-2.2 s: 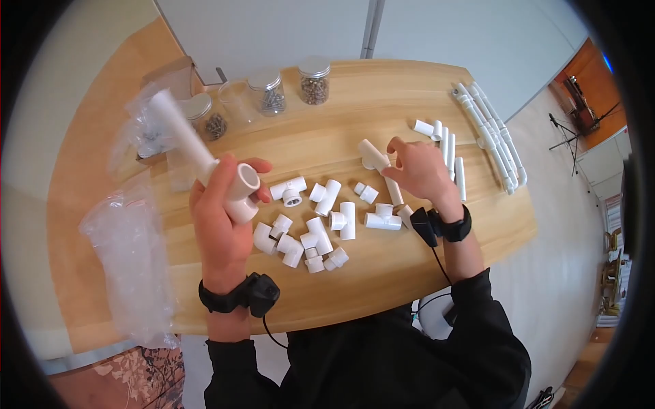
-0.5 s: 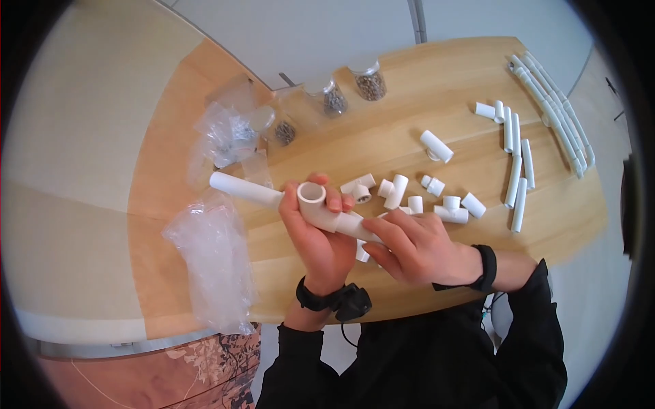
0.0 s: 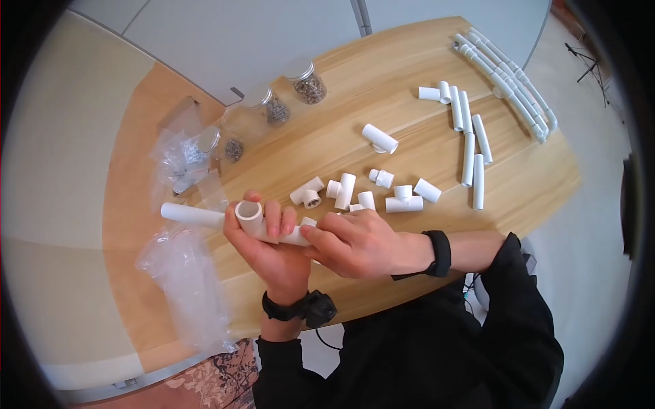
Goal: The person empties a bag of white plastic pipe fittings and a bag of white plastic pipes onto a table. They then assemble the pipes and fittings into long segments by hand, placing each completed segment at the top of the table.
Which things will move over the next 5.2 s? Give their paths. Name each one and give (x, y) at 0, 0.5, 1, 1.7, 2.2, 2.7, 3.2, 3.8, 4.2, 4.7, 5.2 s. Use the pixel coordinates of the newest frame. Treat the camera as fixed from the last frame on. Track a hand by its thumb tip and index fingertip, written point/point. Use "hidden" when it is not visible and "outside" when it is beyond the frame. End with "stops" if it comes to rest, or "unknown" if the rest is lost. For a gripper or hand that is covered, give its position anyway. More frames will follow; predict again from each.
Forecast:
short white plastic pipe: (305, 237) (223, 242) (207, 255) (217, 260) (224, 264) (217, 269) (219, 267) (236, 261) (233, 259) (231, 254) (235, 250)
white threaded adapter fitting: (341, 255) (341, 255) (341, 255) (341, 255) (341, 255) (341, 255) (337, 259) (368, 164) (367, 168) (368, 192) (363, 180)
left hand: (227, 210)/(245, 208) (146, 224)/(155, 219) (167, 216)/(169, 213) (230, 207)/(218, 204) (282, 208)/(261, 208) (273, 208)/(252, 207) (276, 210)/(254, 205) (314, 224)/(294, 220) (310, 222)/(294, 213) (311, 224)/(296, 222) (305, 213)/(293, 215)
right hand: (315, 252)/(310, 231) (411, 399)/outside (403, 404)/outside (384, 169)/(373, 149) (379, 188)/(368, 172) (355, 238)/(343, 234) (349, 254)/(336, 247) (369, 182)/(366, 150) (366, 194)/(362, 156) (354, 218)/(360, 184) (353, 207)/(356, 174)

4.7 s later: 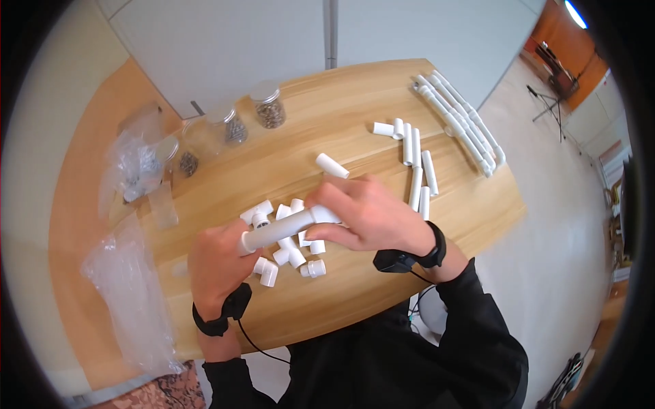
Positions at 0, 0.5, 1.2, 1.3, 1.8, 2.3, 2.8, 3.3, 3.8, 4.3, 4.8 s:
short white plastic pipe: (184, 267) (188, 264) (220, 238) (220, 237) (224, 243) (235, 262) (238, 264) (251, 261) (257, 261) (268, 218) (461, 129)
white threaded adapter fitting: (324, 214) (319, 203) (88, 201) (89, 208) (96, 224) (87, 229) (83, 236) (72, 265) (79, 260) (134, 201) (406, 62)
white threaded adapter fitting: (313, 269) (313, 269) (298, 263) (295, 262) (276, 255) (284, 266) (289, 268) (285, 259) (291, 260) (293, 220) (477, 148)
left hand: (265, 243)/(250, 240) (259, 233)/(247, 233) (141, 208)/(151, 199) (142, 209)/(152, 202) (133, 219)/(147, 212) (131, 231)/(144, 221) (128, 238)/(148, 229) (129, 262)/(159, 248) (150, 257)/(176, 249) (208, 205)/(225, 190) (219, 186)/(224, 185)
right hand: (310, 238)/(317, 206) (308, 228)/(313, 197) (316, 275)/(314, 270) (322, 274)/(312, 263) (281, 275)/(279, 243) (274, 281)/(269, 250) (280, 279)/(286, 255) (277, 271)/(283, 250) (282, 270)/(281, 251) (297, 232)/(299, 216) (466, 151)/(474, 139)

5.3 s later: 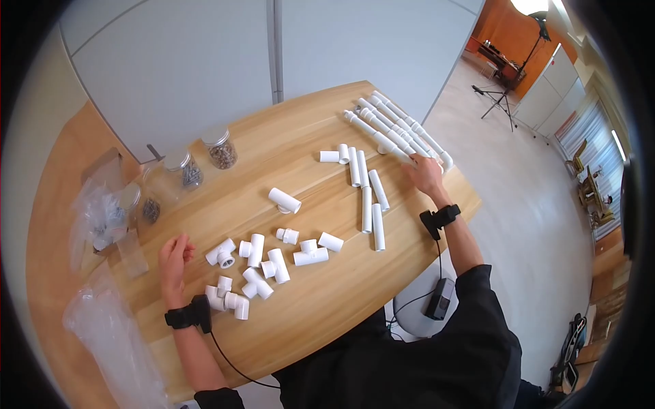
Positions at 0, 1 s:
short white plastic pipe: (399, 154) (352, 175)
white threaded adapter fitting: (350, 117) (307, 138)
white threaded adapter fitting: (413, 164) (364, 184)
left hand: (182, 234)/(189, 243) (211, 250)/(200, 241)
right hand: (403, 168)/(408, 159) (334, 179)/(335, 159)

